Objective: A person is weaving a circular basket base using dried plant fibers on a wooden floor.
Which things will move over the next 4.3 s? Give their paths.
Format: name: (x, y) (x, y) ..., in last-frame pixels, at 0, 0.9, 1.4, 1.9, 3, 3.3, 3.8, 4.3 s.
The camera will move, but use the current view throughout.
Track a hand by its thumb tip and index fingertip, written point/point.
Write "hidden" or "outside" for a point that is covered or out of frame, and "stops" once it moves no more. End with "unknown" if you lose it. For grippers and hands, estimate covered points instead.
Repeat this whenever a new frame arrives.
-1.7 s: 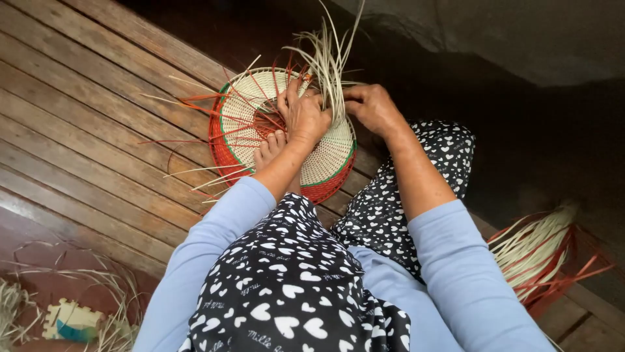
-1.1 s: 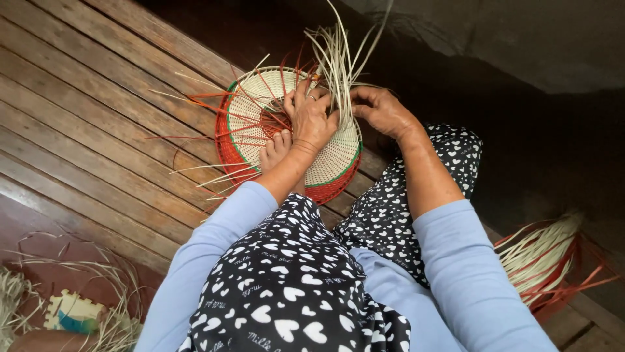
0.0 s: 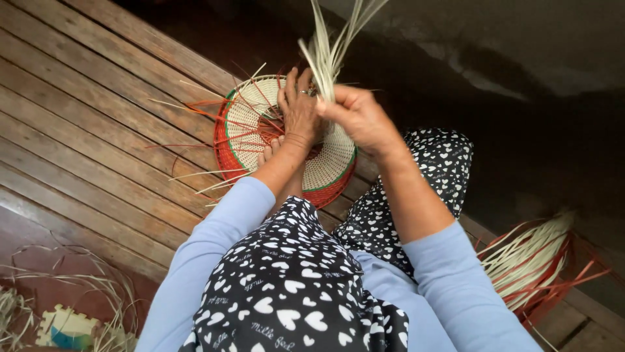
left hand: (330, 101)/(325, 94) (340, 94)/(339, 67) (352, 139)/(356, 108) (351, 176)/(358, 157) (348, 192)/(355, 181) (348, 191)/(355, 181) (346, 147)/(362, 143) (356, 113)/(346, 112)
right hand: (319, 107)/(315, 107) (356, 131)/(344, 117) (373, 83)/(368, 86) (356, 124)/(351, 121) (352, 123)/(339, 105) (353, 129)/(340, 123) (352, 113)/(351, 114) (356, 111)/(356, 116)

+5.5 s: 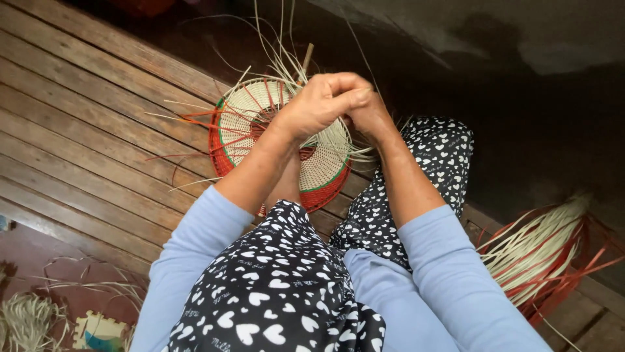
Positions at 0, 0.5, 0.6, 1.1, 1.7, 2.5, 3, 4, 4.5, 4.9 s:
left hand: (366, 95)/(371, 95) (346, 90)/(333, 100) (344, 91)/(331, 101) (333, 97)/(328, 105) (344, 90)/(325, 98) (350, 92)/(350, 101) (335, 97)/(316, 99) (329, 84)/(323, 87) (322, 92)/(317, 91) (302, 116)/(297, 103)
right hand: (332, 100)/(331, 106) (342, 103)/(339, 111) (339, 108)/(337, 114) (332, 117)/(329, 110) (338, 105)/(338, 111) (339, 101)/(338, 107) (336, 105)/(332, 105) (335, 103)/(334, 113) (331, 107)/(328, 107) (327, 117)/(325, 108)

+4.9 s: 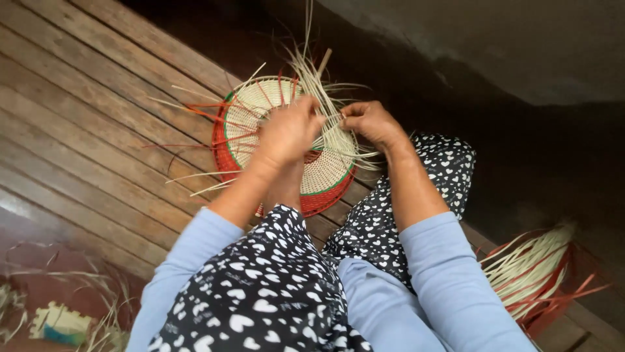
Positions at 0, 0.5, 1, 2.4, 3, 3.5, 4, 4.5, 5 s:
round red and cream woven basket with loose fiber ends: (284, 146) (286, 148) (287, 147) (292, 121) (292, 126) (287, 122) (293, 150) (287, 136) (278, 149)
left hand: (319, 123)/(314, 109) (326, 138)/(318, 138) (320, 139)/(312, 140) (266, 117)/(267, 112) (259, 154)/(262, 149) (256, 153)/(259, 148) (264, 183)/(267, 181) (275, 132)/(266, 133) (328, 151)/(324, 137)
right hand: (342, 126)/(340, 116) (338, 136)/(333, 114) (340, 130)/(340, 111) (354, 115)/(353, 118) (353, 117)/(351, 121) (349, 108)/(346, 108) (365, 152)/(360, 152) (357, 152)/(354, 142) (343, 184)/(338, 135)

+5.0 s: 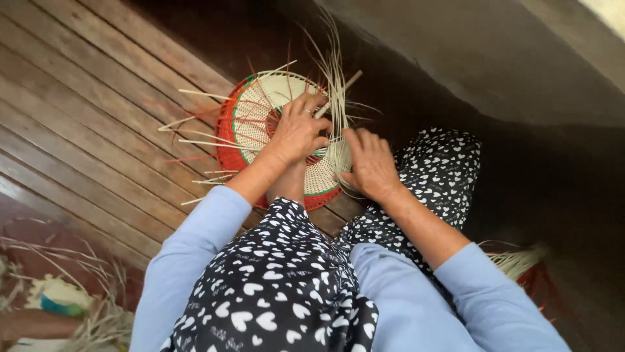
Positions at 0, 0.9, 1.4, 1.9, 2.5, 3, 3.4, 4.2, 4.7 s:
left hand: (332, 144)/(329, 129) (329, 134)/(328, 120) (330, 138)/(328, 127) (332, 132)/(328, 125) (333, 137)/(324, 127) (326, 133)/(322, 127) (337, 139)/(330, 129) (338, 132)/(333, 124) (334, 136)/(329, 124)
right hand: (345, 177)/(344, 129) (333, 141)/(336, 131) (351, 128)/(350, 126) (329, 139)/(338, 132) (335, 120)/(346, 122) (332, 144)/(332, 135) (336, 128)/(349, 130) (333, 118)/(342, 118) (337, 121)/(348, 120)

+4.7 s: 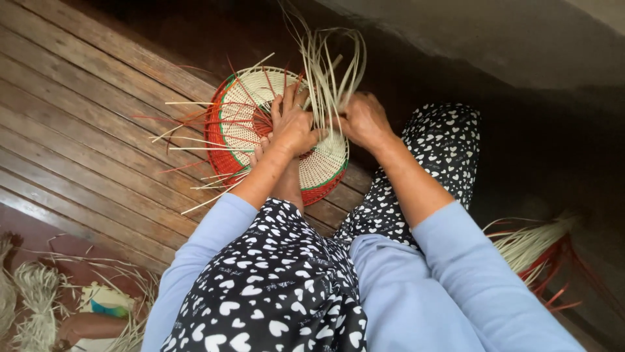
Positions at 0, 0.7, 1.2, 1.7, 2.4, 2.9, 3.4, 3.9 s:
left hand: (326, 133)/(320, 122) (328, 133)/(326, 117) (328, 127)/(322, 117) (329, 120)/(323, 114) (327, 122)/(320, 117) (335, 124)/(322, 118) (326, 118)/(315, 113) (337, 123)/(322, 110)
right hand: (324, 119)/(336, 116) (327, 108)/(333, 110) (336, 125)/(343, 125) (333, 125)/(339, 125) (331, 109)/(337, 108) (326, 115)/(337, 115) (331, 130)/(337, 129) (336, 119)/(344, 118)

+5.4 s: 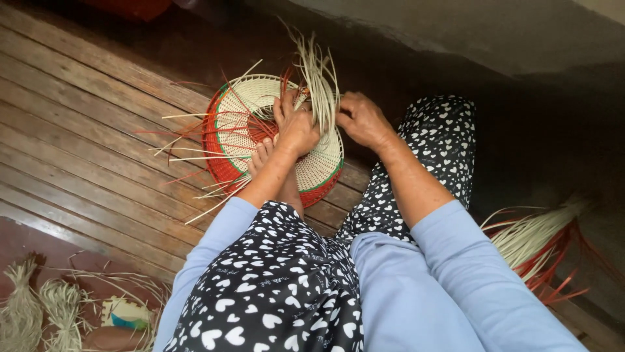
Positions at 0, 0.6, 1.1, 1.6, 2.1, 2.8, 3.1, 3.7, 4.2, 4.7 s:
round red and cream woven basket with loose fiber ends: (273, 142) (274, 140) (271, 140) (270, 142) (273, 147) (258, 139) (274, 138) (267, 142) stops
left hand: (325, 125)/(321, 116) (323, 121)/(314, 106) (326, 118)/(319, 111) (323, 123)/(319, 115) (326, 125)/(319, 118) (277, 49)/(275, 34) (249, 4)/outside (333, 155)/(333, 141) (315, 146)/(292, 138) (309, 139)/(303, 138)
right hand: (331, 119)/(337, 118) (328, 126)/(334, 126) (330, 98)/(329, 82) (323, 109)/(321, 106) (318, 168)/(327, 130) (346, 83)/(341, 89) (371, 123)/(374, 132) (340, 116)/(333, 116) (338, 118)/(334, 118) (334, 120)/(331, 118)

